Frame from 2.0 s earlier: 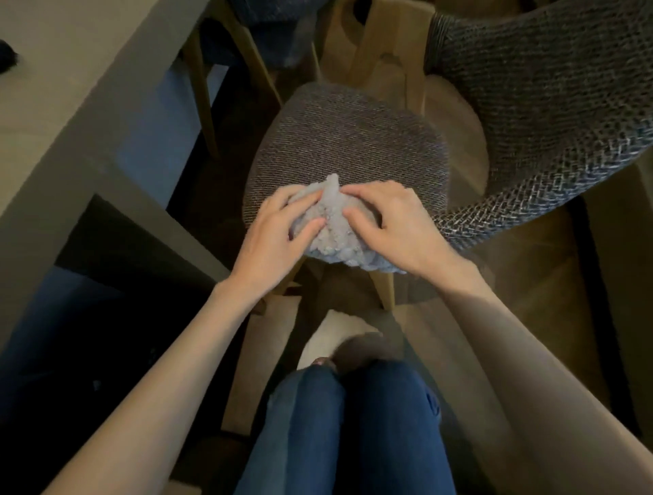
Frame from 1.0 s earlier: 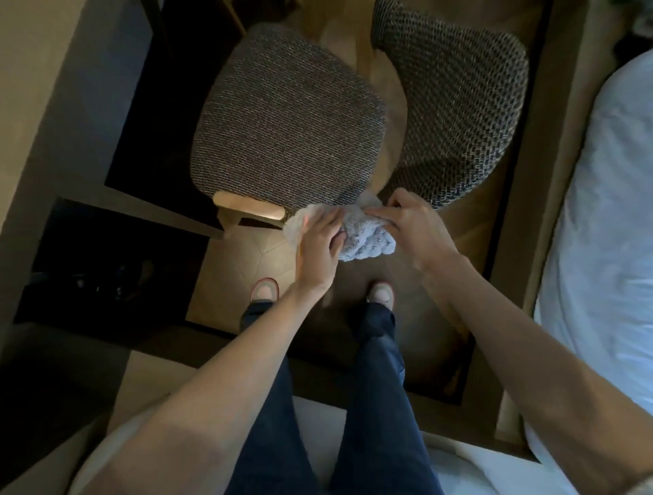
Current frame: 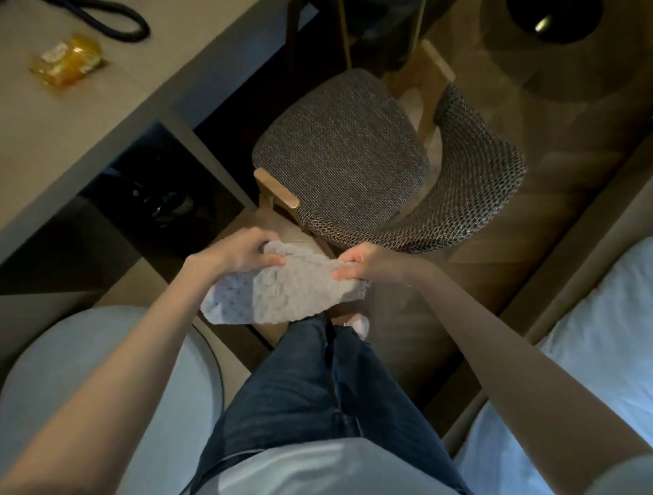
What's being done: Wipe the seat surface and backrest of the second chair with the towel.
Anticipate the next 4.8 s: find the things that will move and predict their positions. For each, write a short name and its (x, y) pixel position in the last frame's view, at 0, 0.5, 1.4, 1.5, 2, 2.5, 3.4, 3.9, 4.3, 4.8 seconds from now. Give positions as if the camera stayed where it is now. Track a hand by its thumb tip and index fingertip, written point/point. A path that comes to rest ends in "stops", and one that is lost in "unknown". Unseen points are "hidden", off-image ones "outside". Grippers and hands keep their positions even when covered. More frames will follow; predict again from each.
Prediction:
light gray towel: (289, 286) (338, 214) (343, 230) (355, 237) (428, 235) (493, 196) (472, 194) (491, 180) (481, 162) (467, 125)
left hand: (287, 262)/(275, 259) (317, 179)/(313, 169) (330, 232)/(339, 222) (342, 238)/(349, 227) (418, 240)/(418, 221) (501, 211)/(469, 188) (514, 172)/(477, 166) (494, 138)/(464, 131) (482, 118)/(451, 130) (455, 81)/(428, 103)
right hand: (331, 278)/(353, 284) (375, 204)/(379, 210) (365, 232)/(366, 233) (373, 230)/(380, 233) (457, 218)/(459, 214) (512, 171)/(517, 170) (502, 130)/(500, 130) (490, 112)/(489, 112) (466, 99)/(465, 99) (443, 70)/(440, 69)

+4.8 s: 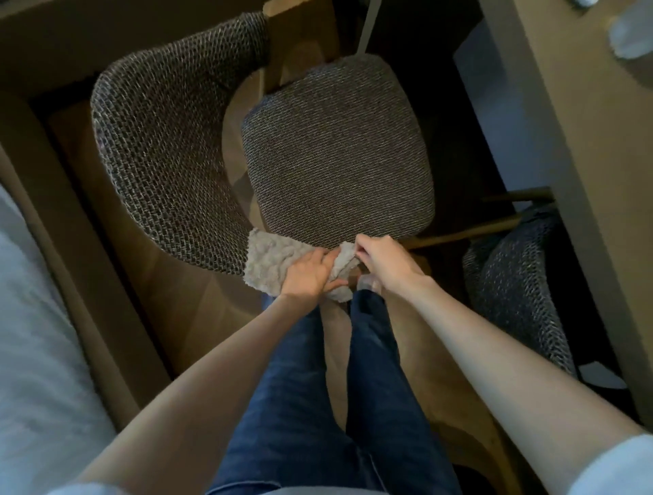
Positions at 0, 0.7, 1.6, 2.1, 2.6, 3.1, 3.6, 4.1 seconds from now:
light gray towel: (284, 260) (455, 254) (295, 328) (192, 334) (142, 196) (179, 212) (210, 190) (343, 167)
woven gray chair with wooden arms: (311, 158) (311, 158) (311, 158) (311, 158) (311, 158) (307, 159) (317, 155) (378, 136)
left hand: (346, 275)/(337, 240) (453, 252)/(448, 233) (219, 319)/(276, 294) (19, 313)/(13, 253) (78, 171)/(107, 108) (91, 163)/(140, 143) (141, 127)/(177, 121) (262, 127)/(302, 108)
right hand: (356, 250)/(361, 251) (483, 225)/(476, 226) (283, 384)/(305, 310) (200, 307)/(176, 276) (103, 207)/(134, 179) (86, 174)/(162, 179) (134, 157)/(200, 181) (276, 159)/(327, 160)

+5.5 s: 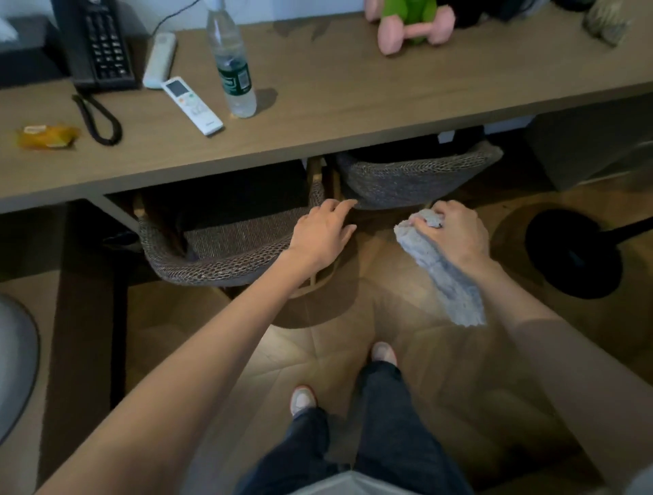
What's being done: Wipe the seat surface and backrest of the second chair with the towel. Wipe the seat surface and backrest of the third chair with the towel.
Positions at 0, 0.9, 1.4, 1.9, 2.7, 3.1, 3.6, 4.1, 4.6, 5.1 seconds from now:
light gray towel: (441, 270) (499, 200) (527, 227) (560, 333) (561, 443) (611, 336) (612, 280) (532, 252) (482, 222) (467, 245)
woven gray chair with wooden arms: (413, 173) (426, 165) (433, 179) (447, 234) (435, 303) (438, 298) (438, 298) (438, 298) (414, 298) (385, 333)
left hand: (354, 223)/(355, 195) (434, 177)/(430, 154) (445, 202)/(448, 183) (461, 298)/(470, 273) (441, 419)/(432, 388) (526, 354)/(505, 331) (555, 324)/(530, 308) (500, 320)/(476, 313) (522, 301)/(526, 325) (519, 321)/(541, 355)
right hand: (413, 218)/(430, 222) (464, 173)/(460, 157) (492, 194)/(486, 186) (523, 290)/(520, 277) (500, 418)/(498, 404) (563, 316)/(575, 311) (573, 267)/(571, 264) (492, 258)/(489, 252) (466, 253)/(452, 253) (457, 276)/(440, 280)

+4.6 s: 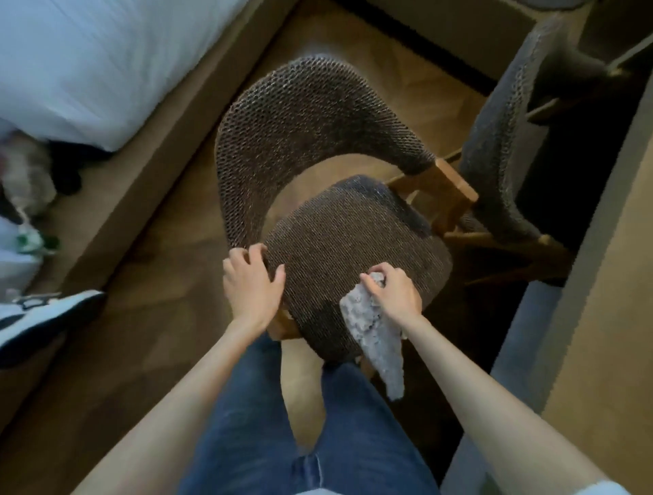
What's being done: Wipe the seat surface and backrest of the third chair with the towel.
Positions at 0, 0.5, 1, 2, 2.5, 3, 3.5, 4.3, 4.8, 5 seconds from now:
light gray towel: (374, 332) (354, 314) (334, 255) (337, 237) (314, 199) (315, 206) (315, 222) (333, 166) (331, 208) (333, 218)
woven gray chair with wooden arms: (342, 240) (322, 235) stops
left hand: (280, 266)/(260, 249) (258, 269)/(223, 247) (278, 232)/(282, 208) (334, 248)/(319, 225) (278, 180)/(285, 174) (276, 194)/(282, 177) (297, 218)/(294, 196) (273, 152)/(281, 142) (301, 241)/(295, 202) (292, 215)/(292, 221)
right hand: (362, 274)/(370, 272) (338, 269)/(345, 258) (319, 216)/(328, 211) (340, 209)/(339, 201) (344, 191)/(345, 180) (359, 196)/(348, 200) (326, 220)/(331, 201) (384, 167)/(385, 168) (381, 219)/(377, 218) (385, 220)/(383, 220)

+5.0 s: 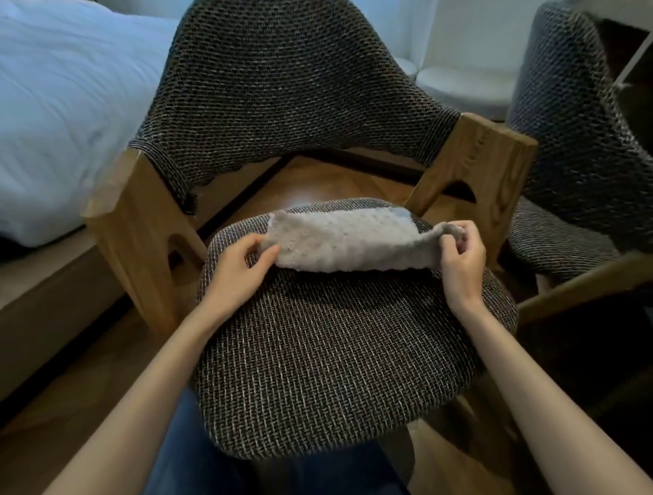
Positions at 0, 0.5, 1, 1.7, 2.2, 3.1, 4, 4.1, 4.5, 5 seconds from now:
light gray towel: (352, 242) (344, 256) (342, 256) (289, 255) (287, 254) (277, 239) (314, 209) (277, 205) (249, 222) (303, 205)
left hand: (277, 246)/(278, 252) (274, 233)/(269, 238) (278, 245)/(261, 229) (237, 255)/(239, 234) (230, 255)/(236, 235) (229, 256)/(230, 237) (230, 253)/(223, 238) (229, 253)/(226, 239) (244, 256)/(242, 247) (249, 256)/(247, 245)
right hand: (443, 234)/(440, 234) (419, 222)/(416, 225) (404, 239)/(427, 244) (287, 237)/(289, 225) (271, 280)/(278, 246) (269, 232)/(284, 237) (311, 201)/(315, 201) (275, 199)/(278, 193) (239, 221)/(257, 224) (298, 199)/(306, 206)

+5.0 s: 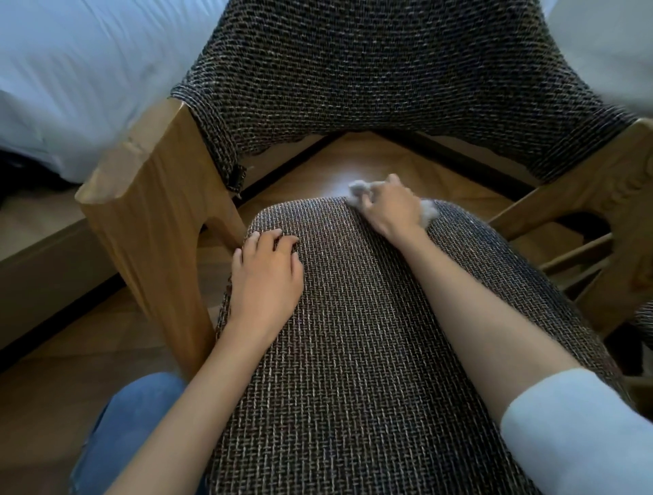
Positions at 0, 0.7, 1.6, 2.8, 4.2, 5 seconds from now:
light gray towel: (365, 196) (417, 193) (279, 216) (343, 201) (307, 241) (481, 237)
left hand: (293, 253)/(292, 237) (291, 251)/(288, 236) (286, 256)/(276, 247) (287, 264)/(278, 240) (290, 289)/(275, 256) (443, 283)/(431, 251)
right hand: (362, 189)/(368, 197) (411, 196)/(420, 192) (271, 221)/(279, 227) (345, 201)/(345, 211) (294, 238)/(304, 239) (475, 244)/(476, 232)

